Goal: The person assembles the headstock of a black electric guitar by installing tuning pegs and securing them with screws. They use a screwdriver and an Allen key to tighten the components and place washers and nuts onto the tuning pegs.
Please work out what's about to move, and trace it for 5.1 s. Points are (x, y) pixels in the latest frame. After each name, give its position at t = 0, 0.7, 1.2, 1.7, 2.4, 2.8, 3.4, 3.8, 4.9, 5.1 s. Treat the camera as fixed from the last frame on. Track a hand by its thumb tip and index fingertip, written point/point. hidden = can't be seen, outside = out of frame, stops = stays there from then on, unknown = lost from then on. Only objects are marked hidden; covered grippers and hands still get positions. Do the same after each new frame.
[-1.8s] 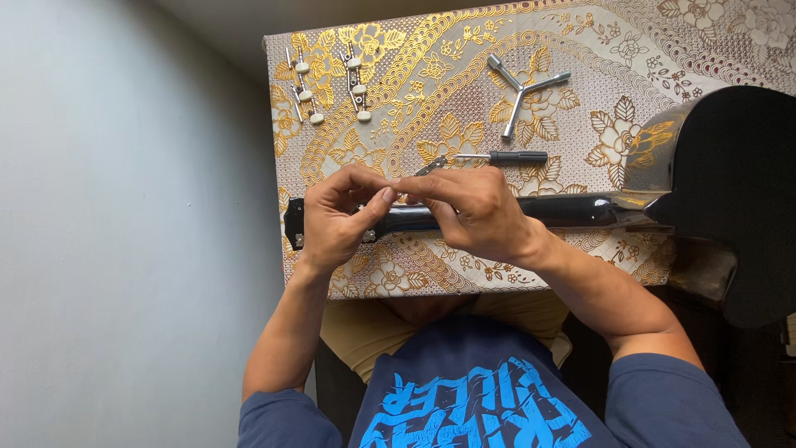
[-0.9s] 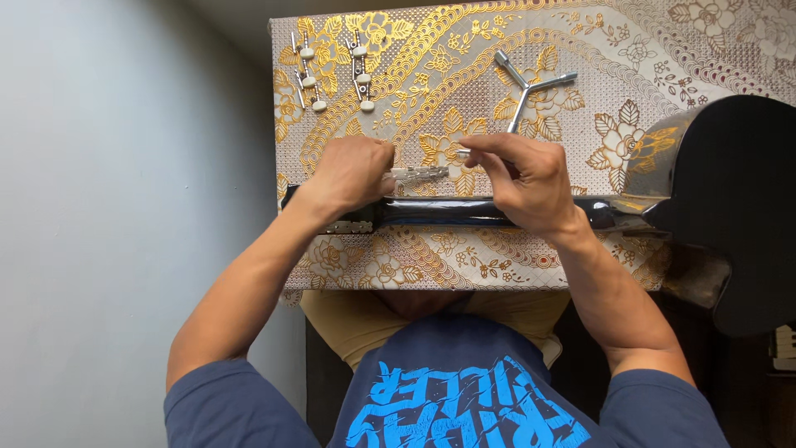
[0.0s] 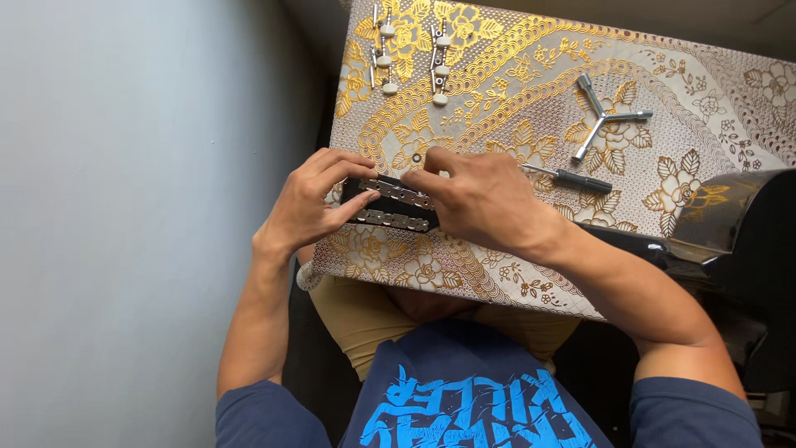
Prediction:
small screwdriver with red and clear handle: hidden hidden hidden hidden (407, 149) (404, 158) hidden hidden (544, 105) (599, 128)
metal tuning machine plate: (397, 192) (372, 188) hidden hidden hidden hidden hidden (382, 193) (399, 193) (399, 193)
left hand: (373, 191)/(377, 179) (362, 190)/(367, 180) (361, 187)/(366, 180) (361, 191)/(365, 173) (362, 188)/(359, 180) (361, 190)/(349, 187) (362, 184)/(357, 184) (357, 188)/(364, 177) (362, 186)/(362, 176) (381, 165)/(385, 154)
right hand: (434, 183)/(416, 189) (393, 178)/(390, 189) (391, 182)/(376, 188) (384, 182)/(375, 188) (356, 182)/(364, 190) (354, 188)/(364, 197) (387, 190)/(369, 178) (377, 178)/(371, 179) (546, 114)/(574, 109) (585, 147)/(604, 135)

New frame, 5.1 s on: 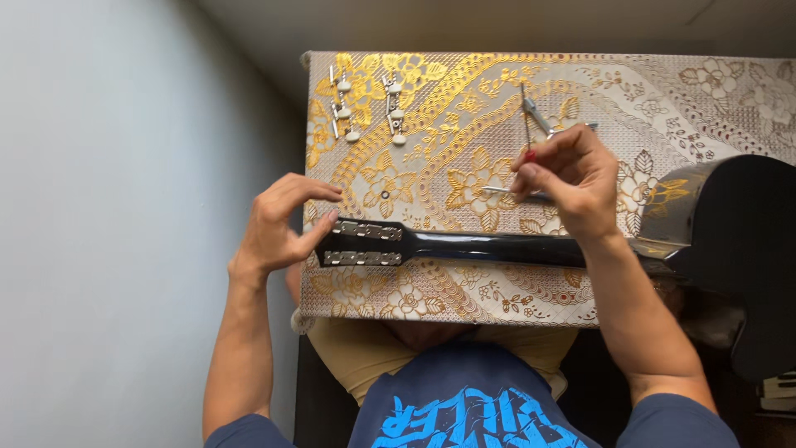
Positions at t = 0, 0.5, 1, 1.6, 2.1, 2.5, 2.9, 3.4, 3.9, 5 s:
small screwdriver with red and clear handle: (530, 149) (533, 167) (541, 167) (533, 162) (510, 198) (447, 239) (444, 246) hidden hidden hidden
left hand: (339, 210)/(340, 200) (419, 110)/(413, 103) (416, 111)/(410, 108) (434, 119)/(427, 111) (422, 195)/(428, 185) (418, 247)/(416, 224) (416, 256)/(426, 239) (384, 250)/(377, 223) (368, 241)/(369, 224) (374, 228)/(374, 219)
right hand: (521, 168)/(536, 155) (526, 184)/(542, 149) (535, 182)/(549, 147) (535, 176)/(534, 150) (524, 207)/(499, 192) (493, 247)/(456, 241) (476, 258)/(442, 257) (428, 259)/(401, 258) (440, 240)/(421, 241) (424, 225)/(422, 234)

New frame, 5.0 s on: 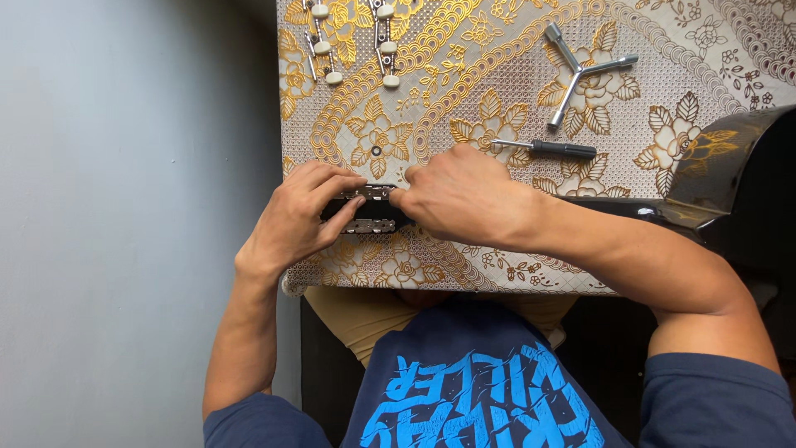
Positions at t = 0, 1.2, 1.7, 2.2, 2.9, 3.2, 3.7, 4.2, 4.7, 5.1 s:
left hand: (361, 198)/(362, 187) (360, 202)/(365, 194) (364, 201)/(365, 195) (373, 197)/(359, 203) (378, 196)/(360, 150) (378, 196)/(362, 151) (400, 205)/(389, 192) (382, 212)/(387, 193) (380, 206)/(380, 191) (381, 205)/(379, 190)
right hand: (419, 196)/(417, 204) (407, 198)/(419, 204) (380, 197)/(407, 202) (351, 183)/(362, 172) (344, 186)/(332, 165) (348, 185)/(290, 157) (415, 212)/(393, 197) (416, 204)/(403, 204) (400, 213)/(425, 200) (415, 206)/(435, 197)

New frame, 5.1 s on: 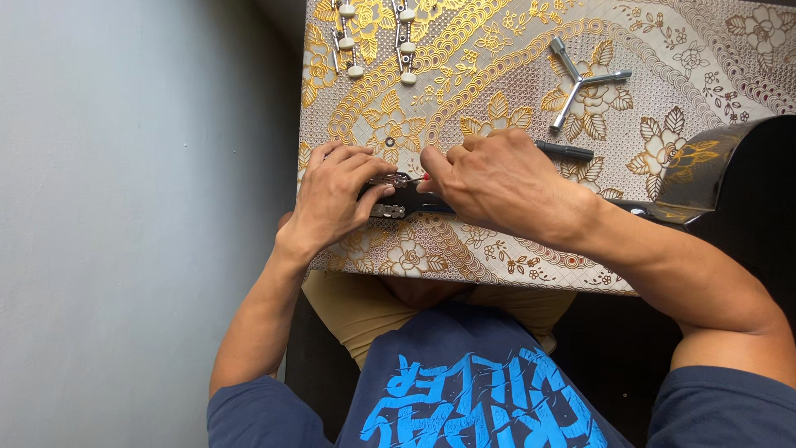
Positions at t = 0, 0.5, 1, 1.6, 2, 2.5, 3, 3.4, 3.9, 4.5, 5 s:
small screwdriver with red and clear handle: (424, 178) (487, 152) (539, 150) (537, 160) (543, 142) (487, 183) (414, 231) (414, 231) (413, 228) (455, 240) (469, 224)
metal tuning machine plate: (387, 178) (384, 178) (368, 175) stops
left hand: (392, 187)/(391, 173) (390, 189)/(390, 173) (396, 131)/(392, 119) (435, 7)/(423, 4) outside (330, 167)/(327, 151) (383, 244)/(378, 247) (381, 227)/(376, 230) (378, 227)/(376, 229) (398, 240)/(392, 238) (412, 219)/(413, 217)
right hand: (430, 178)/(449, 172) (490, 152)/(492, 152) (541, 165)/(546, 145) (533, 175)/(540, 159) (548, 169)/(545, 144) (505, 204)/(491, 181) (450, 245)/(421, 231) (448, 244)/(421, 231) (448, 239)/(418, 227) (472, 250)/(461, 244) (480, 229)/(471, 228)

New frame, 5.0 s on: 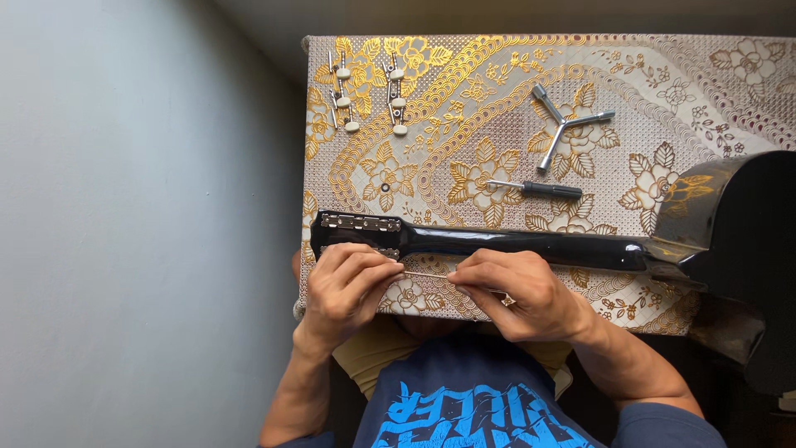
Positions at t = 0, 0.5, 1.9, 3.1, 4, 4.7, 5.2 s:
small screwdriver with red and clear handle: (448, 277) (405, 242) hidden hidden hidden (397, 226) (521, 210)
left hand: (399, 269)/(400, 268) (378, 237)/(375, 240) (372, 223)/(364, 223) (368, 233)/(366, 228) (340, 232)/(347, 213) (344, 234)/(348, 221) (365, 189)/(370, 183)
right hand: (458, 282)/(450, 281) (395, 247)/(406, 237) (367, 233)/(371, 226) (371, 236)/(373, 228) (385, 240)/(389, 227) (373, 235)/(405, 223) (515, 221)/(531, 215)

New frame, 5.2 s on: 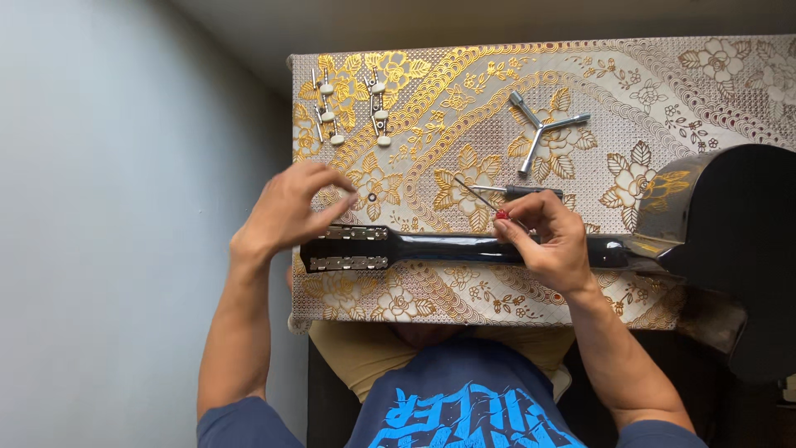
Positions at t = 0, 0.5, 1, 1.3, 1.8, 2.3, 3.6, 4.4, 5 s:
small screwdriver with red and clear handle: (500, 213) (499, 217) (502, 217) (508, 215) (458, 217) (354, 271) hidden hidden hidden
left hand: (348, 199)/(353, 193) (383, 107)/(379, 105) (392, 134)/(386, 132) (392, 144)/(382, 133) (365, 194)/(369, 185) (340, 261)/(339, 262) (331, 237)/(333, 232) (327, 236)/(319, 236) (325, 237)/(324, 238)
right hand: (495, 223)/(509, 217) (499, 225)/(507, 221) (502, 223)/(508, 222) (506, 221)/(508, 211) (477, 235)/(458, 215) (397, 282)/(361, 274) (332, 235)/(334, 247) (323, 232)/(314, 238) (324, 237)/(322, 238)

